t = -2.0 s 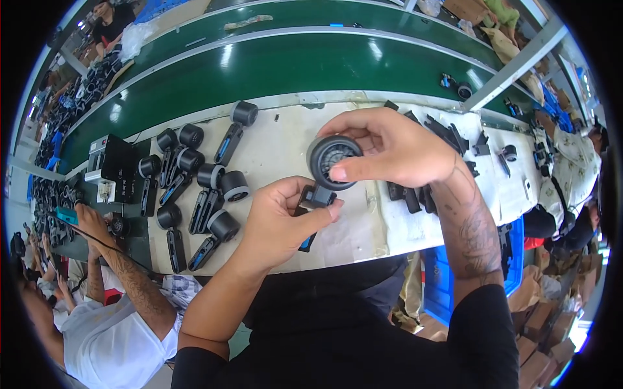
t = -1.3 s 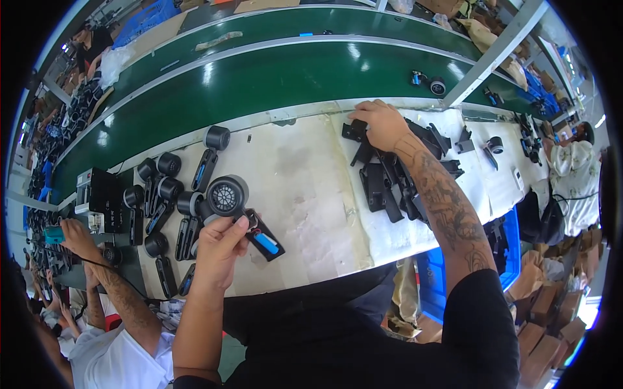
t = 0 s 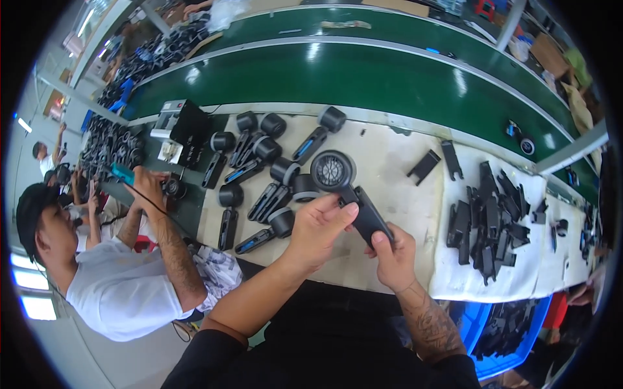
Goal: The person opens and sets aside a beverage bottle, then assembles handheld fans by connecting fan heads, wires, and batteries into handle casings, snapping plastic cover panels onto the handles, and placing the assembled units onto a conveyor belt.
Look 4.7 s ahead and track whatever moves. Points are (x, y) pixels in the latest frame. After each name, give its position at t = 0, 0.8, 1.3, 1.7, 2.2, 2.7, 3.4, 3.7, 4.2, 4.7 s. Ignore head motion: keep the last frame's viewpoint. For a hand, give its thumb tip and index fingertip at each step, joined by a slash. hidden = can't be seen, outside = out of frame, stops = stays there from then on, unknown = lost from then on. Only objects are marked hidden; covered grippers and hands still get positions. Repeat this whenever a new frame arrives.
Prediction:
black handheld fan: (350, 196) (341, 169) (340, 143) (334, 145) stops
black handheld fan: (520, 138) (520, 138) (515, 132) (514, 125) (473, 205) (439, 226) (445, 230) (442, 237) (449, 256) (432, 243)
black plastic cover panel: (372, 220) (334, 197) (329, 159) stops
left hand: (351, 209)/(357, 195) (339, 190)/(337, 179) (327, 158)/(321, 138) (355, 164)/(365, 166) (394, 183)/(416, 190) (380, 204)/(392, 189) (391, 221)/(395, 215) (393, 222)/(393, 218) (401, 233)/(404, 233) (390, 232)/(396, 234)
right hand: (370, 234)/(367, 241) (414, 225)/(417, 229) (510, 141)/(524, 128) (495, 139)/(500, 125) (448, 225)/(448, 192) (447, 200)/(446, 188) (429, 205)/(450, 161) (423, 208)/(445, 161) (424, 215)/(420, 171) (397, 210)/(384, 180)

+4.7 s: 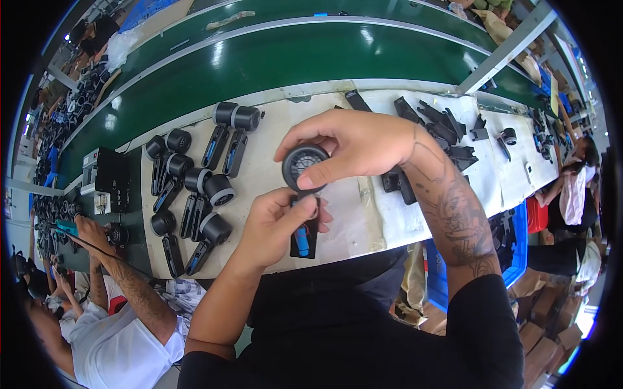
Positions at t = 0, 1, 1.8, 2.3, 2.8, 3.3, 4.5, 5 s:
black handheld fan: (305, 194) (216, 174) (237, 185) (241, 178) (224, 189) (219, 203) (142, 192) (142, 192)
black plastic cover panel: hidden (294, 202) (275, 209) (278, 185) (263, 192) (251, 212) (144, 204) (144, 204)
left hand: (311, 201)/(321, 201) (218, 180)/(232, 156) (244, 191)/(248, 164) (233, 178)/(254, 156) (245, 198)/(242, 172) (227, 212)/(232, 201) (239, 230)/(236, 231) (289, 202)/(286, 203)
right hand: (307, 176)/(287, 151) (316, 163)/(306, 159) (272, 195)/(261, 177) (291, 172)/(293, 171) (284, 199)/(290, 183) (259, 221)/(269, 230) (311, 226)/(319, 224) (425, 72)/(432, 66)

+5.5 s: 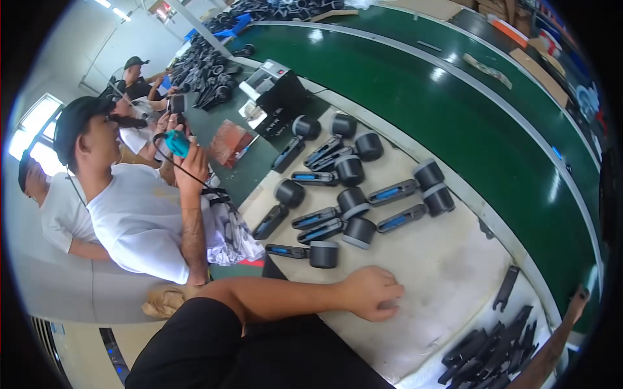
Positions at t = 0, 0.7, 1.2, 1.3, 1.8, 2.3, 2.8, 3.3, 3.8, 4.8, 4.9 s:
black handheld fan: (582, 293) (364, 328) (227, 313) (252, 342) (281, 385) (259, 378) (330, 385) (373, 348) (264, 297) (261, 288) (261, 292)
black plastic cover panel: (505, 288) (505, 288) (505, 288) (505, 288) (505, 288) (505, 288) (509, 282) (513, 277) (517, 271) (355, 296) (355, 296)
left hand: (395, 306)/(396, 295) (411, 342)/(432, 296) (323, 233)/(349, 254) (338, 241)/(361, 272) (368, 281)/(383, 284) (366, 302)/(376, 294) (367, 335)/(377, 325) (371, 322)/(384, 317) (346, 305)/(352, 301) (318, 229)/(365, 236) (319, 232)/(366, 238)

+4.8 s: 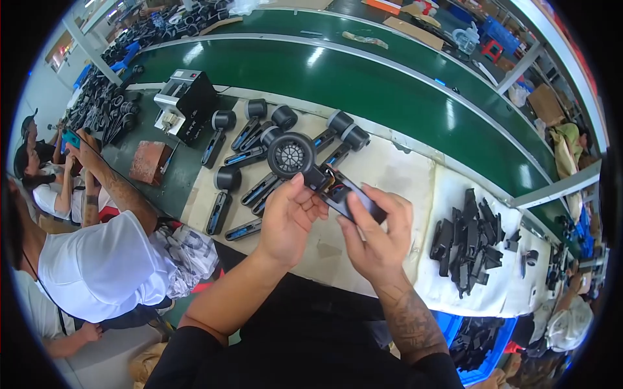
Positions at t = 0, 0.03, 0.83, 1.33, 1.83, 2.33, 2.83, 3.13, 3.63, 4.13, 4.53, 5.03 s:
black handheld fan: (314, 175) (317, 175) (318, 174) (319, 191) (184, 152) (191, 158) (195, 162) (184, 154) (185, 157) (190, 165) stops
black plastic cover panel: (352, 201) (352, 201) (344, 196) (327, 220) (232, 185) (187, 167) (188, 180) (181, 171) (183, 173) (187, 178) (188, 175) (185, 182)
left hand: (288, 173)/(325, 169) (291, 174)/(327, 169) (333, 191)/(337, 174) (324, 208)/(329, 196) (190, 169)/(183, 167) (197, 173)/(184, 161) (194, 183)/(179, 174) (188, 173)/(173, 171) (189, 175)/(174, 173) (193, 186)/(180, 182) stops
right hand: (347, 218)/(349, 196) (345, 217)/(348, 194) (338, 217)/(340, 197) (342, 233)/(341, 238) (378, 216)/(387, 227) (375, 210)/(386, 221) (384, 258)/(391, 263) (384, 249)/(394, 257) (387, 258)/(394, 267) (385, 268)/(392, 277) (386, 261)/(394, 271) (389, 258)/(399, 268)

